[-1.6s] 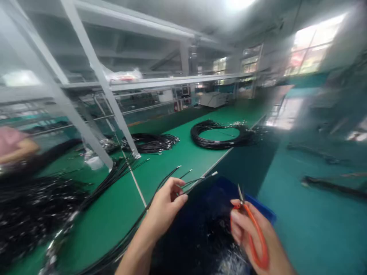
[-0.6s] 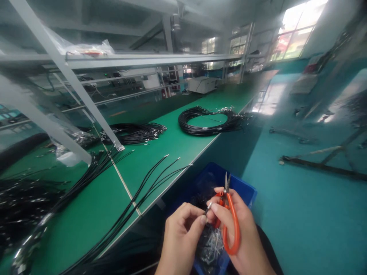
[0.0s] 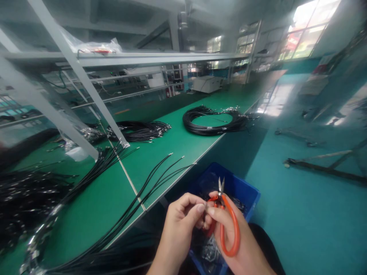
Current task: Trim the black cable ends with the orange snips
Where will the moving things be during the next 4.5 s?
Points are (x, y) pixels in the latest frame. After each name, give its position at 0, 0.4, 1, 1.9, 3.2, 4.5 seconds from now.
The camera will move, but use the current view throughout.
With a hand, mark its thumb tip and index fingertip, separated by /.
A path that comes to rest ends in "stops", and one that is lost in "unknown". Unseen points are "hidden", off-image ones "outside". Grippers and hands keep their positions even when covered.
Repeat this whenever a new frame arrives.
orange-handled snips: (226, 214) (227, 212) (224, 212) (212, 218) (214, 228) (219, 217)
thin black cable: (205, 208) (203, 208) (201, 209) (200, 208) (191, 202) (201, 213)
left hand: (206, 204)/(207, 210) (203, 205)/(200, 211) (204, 214)/(204, 220) (205, 214)/(201, 222) (195, 205)/(192, 206) (206, 215)/(199, 224)
right hand: (209, 205)/(212, 196) (212, 204)/(213, 195) (210, 202)/(210, 195) (206, 209)/(205, 196) (201, 225)/(198, 226) (201, 208)/(209, 195)

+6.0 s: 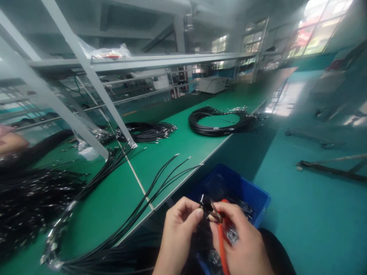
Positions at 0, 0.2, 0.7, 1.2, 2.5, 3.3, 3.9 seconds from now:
orange-handled snips: (221, 231) (235, 227) (230, 230) (229, 242) (249, 208) (257, 214) (245, 217)
thin black cable: (201, 205) (194, 204) (198, 209) (198, 209) hidden hidden hidden
thin black cable: (178, 177) (178, 177) (178, 177) (178, 177) (181, 178) (228, 212) (222, 208)
left hand: (204, 210)/(202, 215) (194, 206)/(194, 211) (198, 212)/(197, 218) (197, 210)/(197, 215) (181, 181)/(182, 174) (227, 218)/(224, 224) (232, 213)/(225, 213)
right hand: (213, 221)/(214, 206) (218, 238)/(213, 221) (220, 238)/(210, 233) (215, 253)/(215, 244) (234, 196)/(232, 192) (235, 199)/(241, 190) (223, 203)/(231, 194)

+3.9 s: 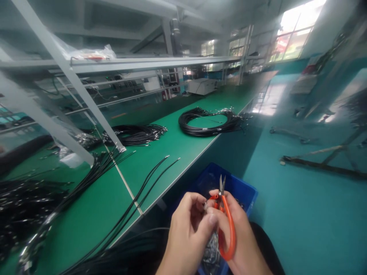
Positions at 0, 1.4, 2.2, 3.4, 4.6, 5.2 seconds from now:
orange-handled snips: (226, 214) (223, 210) (224, 210) (211, 217) (208, 227) (210, 227)
thin black cable: (205, 208) (191, 204) (199, 211) (199, 209) (193, 199) (193, 203)
left hand: (214, 211)/(208, 212) (192, 201)/(192, 203) (203, 213)/(200, 222) (204, 214)/(201, 221) (195, 204)/(195, 206) (194, 205)/(193, 207)
right hand: (207, 203)/(214, 193) (209, 203)/(209, 195) (203, 202)/(212, 191) (205, 208)/(204, 197) (191, 224)/(192, 222) (197, 225)/(195, 228)

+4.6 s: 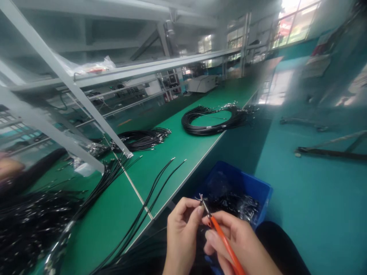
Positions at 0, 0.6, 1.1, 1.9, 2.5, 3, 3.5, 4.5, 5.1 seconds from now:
orange-handled snips: (220, 232) (222, 232) (230, 232) (227, 222) (228, 214) (225, 219) (234, 234) (231, 245) (256, 217)
thin black cable: (201, 203) (202, 207) (203, 204) (207, 210) (206, 214) (206, 214) (198, 214) (200, 212) (173, 222)
left hand: (204, 207)/(204, 210) (203, 209)/(202, 211) (202, 208)/(204, 211) (209, 214)/(211, 218) (207, 217)/(207, 224) (209, 219)/(208, 226) (198, 215)/(198, 222) (199, 214)/(199, 219) (213, 226)/(220, 228)
right hand: (201, 229)/(202, 226) (207, 231)/(206, 233) (215, 240)/(216, 224) (208, 212)/(217, 200) (209, 206)/(213, 195) (202, 209)/(212, 195) (220, 248)/(213, 236) (221, 266)/(217, 249) (239, 208)/(237, 196)

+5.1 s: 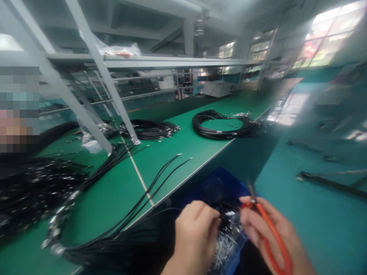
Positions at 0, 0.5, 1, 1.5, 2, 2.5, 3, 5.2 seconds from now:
orange-handled snips: (264, 222) (257, 210) (262, 212) (257, 216) (247, 218) (243, 218) (242, 215) (223, 228)
thin black cable: (171, 173) (167, 183) (229, 197) (227, 210) (222, 209) (217, 210) (213, 205) (202, 198)
left hand: (218, 221)/(224, 225) (164, 184)/(166, 184) (228, 198)/(233, 202) (234, 213)/(231, 219) (226, 210)/(226, 213) (219, 205)/(221, 212) (213, 205)/(213, 206) (205, 200)/(204, 201)
right hand: (247, 209)/(245, 199) (239, 203)/(242, 194) (243, 198)/(247, 190) (238, 200)/(242, 192) (230, 206)/(231, 199) (226, 209)/(226, 200) (226, 206)/(227, 198) (206, 232)/(205, 226)

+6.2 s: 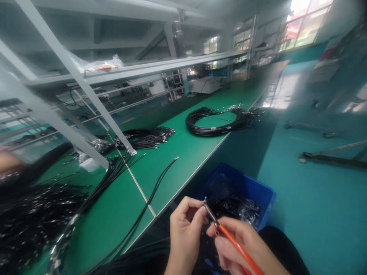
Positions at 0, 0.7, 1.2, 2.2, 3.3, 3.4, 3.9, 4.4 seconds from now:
orange-handled snips: (226, 233) (228, 240) (235, 217) (234, 216) (227, 223) (218, 220) (234, 233) hidden
thin black cable: (205, 205) (206, 204) (215, 214) (213, 215) (215, 214) (212, 211) (201, 209) (202, 211)
left hand: (206, 206)/(206, 208) (206, 206)/(207, 209) (216, 217)/(215, 225) (216, 219)/(213, 226) (216, 219)/(219, 230) (213, 222)/(219, 234) (202, 212)/(201, 218) (204, 214)/(202, 219)
right hand: (209, 238)/(208, 238) (214, 246)/(215, 235) (214, 203)/(221, 195) (215, 207)/(220, 197) (218, 208)/(220, 198) (219, 216)/(211, 204) (227, 243)/(217, 232) unknown

